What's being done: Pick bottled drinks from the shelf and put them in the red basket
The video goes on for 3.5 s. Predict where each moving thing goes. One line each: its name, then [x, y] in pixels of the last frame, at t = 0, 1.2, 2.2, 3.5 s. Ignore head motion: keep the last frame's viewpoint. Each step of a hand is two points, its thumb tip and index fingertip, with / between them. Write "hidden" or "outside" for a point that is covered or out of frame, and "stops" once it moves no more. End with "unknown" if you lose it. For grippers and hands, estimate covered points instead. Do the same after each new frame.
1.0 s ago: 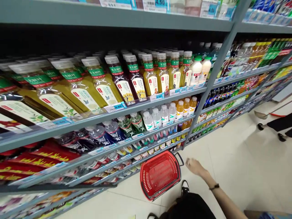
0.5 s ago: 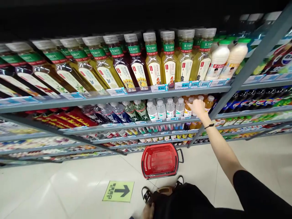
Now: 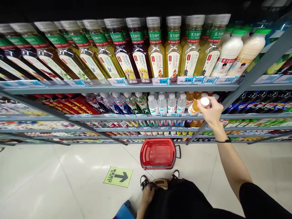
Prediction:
orange drink bottle with white cap and label: [198, 106] [138, 156] [138, 152] [136, 151]
left hand: [154, 185]/[155, 186] [136, 176]/[141, 153] [127, 153]/[144, 156] [118, 131]/[137, 132]
right hand: [198, 101]/[203, 100] [140, 145]/[134, 137] [153, 147]/[151, 133] [146, 168]/[143, 156]

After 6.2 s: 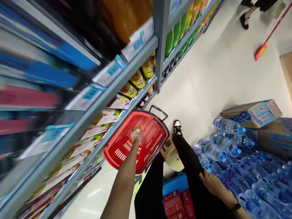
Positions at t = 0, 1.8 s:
right hand: [206, 178]/[200, 175] [195, 156]/[198, 159]

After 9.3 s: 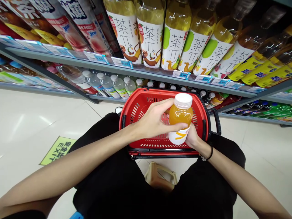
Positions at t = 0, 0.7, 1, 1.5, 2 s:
orange drink bottle with white cap and label: [181, 119] [180, 118] [178, 117] [167, 102] [168, 104]
left hand: [188, 127]/[184, 111] [187, 125]/[184, 109] [185, 117]/[183, 99] [162, 80]/[165, 83] [159, 80]/[161, 82]
right hand: [180, 116]/[172, 120] [180, 114]/[169, 119] [181, 112]/[166, 123] [176, 121]/[175, 106] [177, 124]/[186, 107]

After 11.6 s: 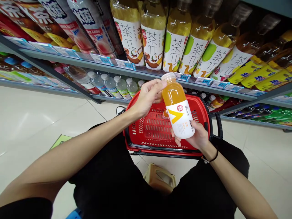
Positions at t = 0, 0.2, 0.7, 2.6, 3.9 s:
orange drink bottle with white cap and label: [177, 107] [178, 105] [179, 105] [171, 115] [160, 113]
left hand: [172, 82]/[160, 91] [171, 80]/[158, 91] [170, 78]/[156, 91] [172, 108]/[163, 104] [159, 113]/[156, 109]
right hand: [190, 121]/[172, 122] [193, 117]/[174, 117] [192, 118]/[176, 116] unknown

